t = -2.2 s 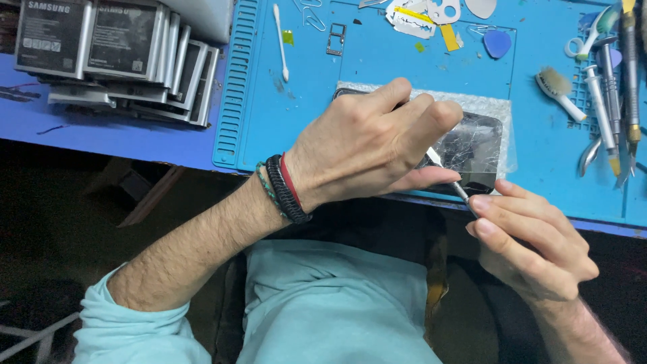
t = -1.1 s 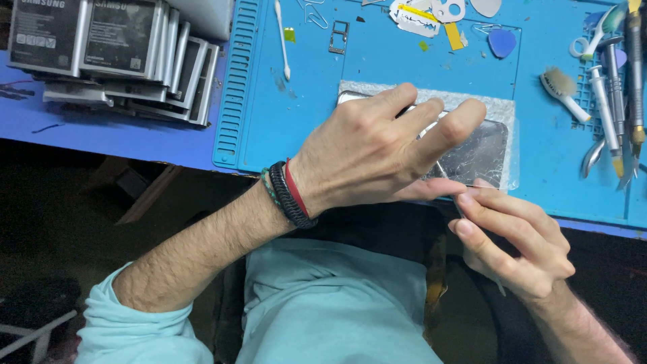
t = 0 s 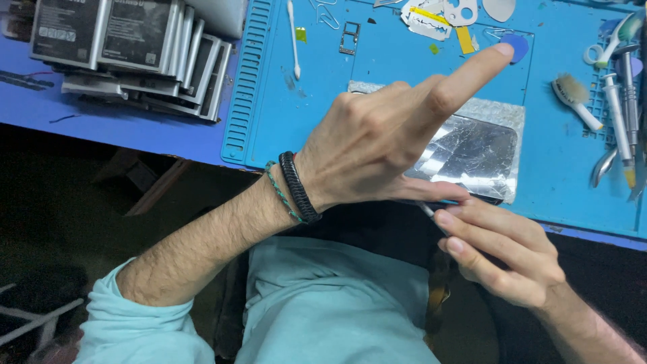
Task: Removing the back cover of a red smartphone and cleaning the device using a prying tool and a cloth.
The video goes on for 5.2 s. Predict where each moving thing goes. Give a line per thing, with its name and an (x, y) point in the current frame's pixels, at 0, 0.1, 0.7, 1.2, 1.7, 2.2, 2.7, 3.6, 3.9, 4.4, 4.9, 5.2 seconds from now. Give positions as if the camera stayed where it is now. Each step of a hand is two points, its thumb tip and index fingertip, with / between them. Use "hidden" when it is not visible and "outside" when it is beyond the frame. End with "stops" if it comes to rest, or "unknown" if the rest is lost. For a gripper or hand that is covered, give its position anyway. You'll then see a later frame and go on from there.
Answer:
clear screen protector: (447, 150) (446, 151) (451, 151) (452, 156) (451, 155) (455, 144) (439, 140) (455, 138) (454, 138) (465, 135) (460, 133) (456, 139)
metal prying tool: (435, 215) (452, 205) (478, 200) (451, 212) (448, 214) (469, 208) (446, 208) (434, 212) (433, 211) (455, 200) (450, 176) (444, 198)
left hand: (485, 202)/(485, 72) (489, 203)/(487, 69) (476, 196)/(462, 104) (484, 193)/(463, 110) (487, 193)/(469, 107) (403, 185)/(409, 80) (436, 182)/(416, 71) (431, 178)/(413, 96) (435, 178)/(416, 96) (437, 164)/(418, 94) (440, 174)/(423, 90) (442, 182)/(435, 83)
right hand: (450, 245)/(453, 238) (462, 236)/(466, 232) (479, 207)/(486, 215) (450, 221)/(448, 221) (446, 219)/(448, 224) (465, 207)/(475, 215) (444, 223)/(456, 224) (445, 237)/(453, 234) (442, 233)/(451, 233) (457, 204)/(466, 215) (458, 178)/(455, 185) (438, 204)/(446, 207)

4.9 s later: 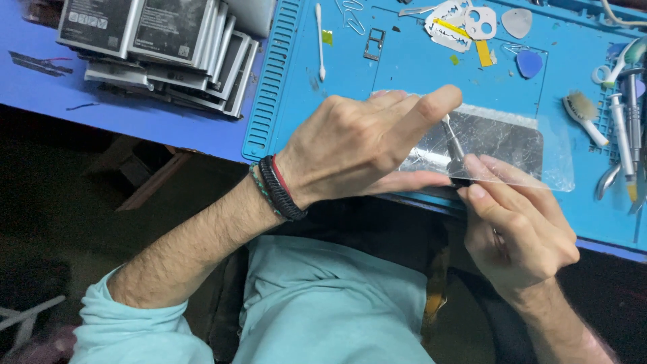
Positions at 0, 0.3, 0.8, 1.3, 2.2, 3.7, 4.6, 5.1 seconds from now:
clear screen protector: (485, 142) (480, 147) (477, 154) (480, 153) (471, 152) (461, 135) (465, 86) (494, 75)
metal prying tool: (471, 182) (466, 204) (464, 213) (450, 213) (445, 200) (458, 188) (617, 202) hidden
left hand: (461, 180)/(453, 98) (461, 188)/(467, 92) (456, 190)/(452, 101) (456, 188)/(454, 97) (444, 180)/(431, 61) (465, 171)/(457, 65) (458, 141)/outside (449, 134)/outside
right hand: (478, 185)/(476, 191) (458, 209)/(467, 212) (462, 230)/(472, 232) (458, 238)/(468, 233) (451, 213)/(458, 216) (465, 198)/(460, 198) (640, 237)/(623, 213) outside

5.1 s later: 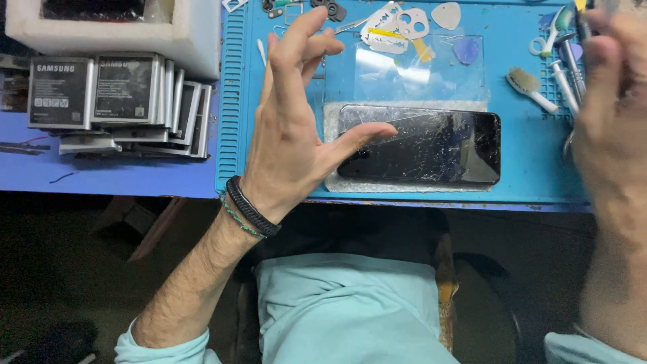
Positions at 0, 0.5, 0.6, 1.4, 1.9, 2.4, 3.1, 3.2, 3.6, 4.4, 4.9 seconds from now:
clear screen protector: (417, 76) (419, 94) (420, 92) hidden hidden hidden hidden hidden hidden hidden hidden
dirty beige cloth: hidden outside outside outside outside outside (627, 16) outside (541, 91) (366, 277) (320, 263)
left hand: (395, 135)/(318, 24) (403, 161)/(335, 42) (402, 165)/(334, 41) (372, 108)/(369, 83) unknown
right hand: (588, 59)/(590, 26) (468, 144)/(521, 30) (449, 158)/(481, 36) outside outside outside (616, 13)/outside (639, 17)/outside unknown

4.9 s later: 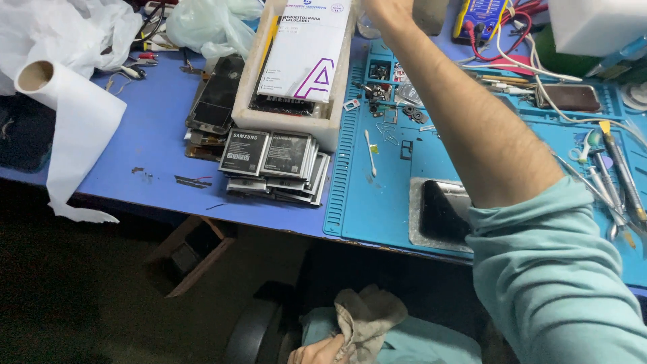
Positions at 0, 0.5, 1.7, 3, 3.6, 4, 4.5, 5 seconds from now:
dirty beige cloth: (366, 322) (336, 306) (355, 303) (310, 283) (294, 279) (306, 292) (293, 289) (405, 310)
clear spray bottle: hidden (464, 111) (425, 331) (378, 328) (388, 290) (285, 232) (151, 157) (151, 157)
left hand: (350, 347)/(348, 349) (326, 291)/(333, 288) (336, 295)/(341, 273) (283, 309)/(300, 287) (262, 300)/(272, 267) (300, 312)/(296, 286) (261, 311)/(273, 277) (390, 311)/(343, 272)

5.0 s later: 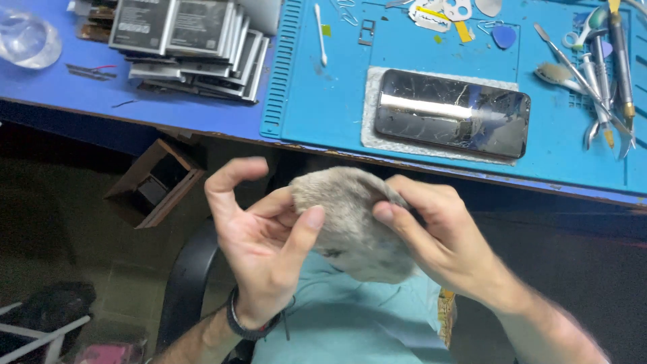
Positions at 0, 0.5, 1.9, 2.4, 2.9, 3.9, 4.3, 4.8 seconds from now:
dirty beige cloth: (354, 222) (433, 240) (399, 114) (413, 108) (476, 102) (445, 94) (490, 103) (532, 122)
left hand: (322, 214)/(267, 171) (407, 214)/(411, 227) (375, 150)/(377, 13) (383, 160)/(379, 6) (391, 178)/(391, 19) (396, 142)/(401, 43) (395, 145)/(390, 26) (398, 143)/(392, 17)
right hand: (376, 208)/(396, 229) (488, 244)/(467, 252) (409, 126)/(389, 99) (435, 113)/(401, 81) (469, 131)/(444, 97) (461, 130)/(441, 78) (504, 117)/(488, 75) (543, 145)/(529, 104)

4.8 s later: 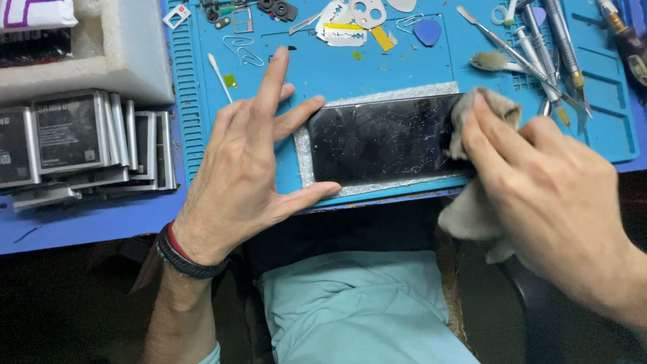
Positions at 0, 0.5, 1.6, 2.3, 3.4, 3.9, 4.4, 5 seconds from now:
cracked smartphone: (391, 140) (391, 140) (391, 140) (391, 140) (391, 140) (391, 140) (391, 140) (408, 137)
dirty beige cloth: (480, 131) (417, 158) (335, 157) (446, 127) (459, 166) (610, 165) (629, 72) outside
left hand: (344, 190)/(287, 72) (346, 194)/(299, 78) (344, 222)/(280, 65) (354, 219)/(299, 74) (347, 186)/(319, 104) (347, 184)/(323, 106) (349, 184)/(322, 104) (370, 186)/(368, 103)
right hand: (497, 155)/(472, 113) (428, 186)/(393, 158) (353, 207)/(312, 144) (469, 152)/(432, 98) (481, 184)/(447, 151) outside/(618, 138) outside (534, 40)/(539, 31)

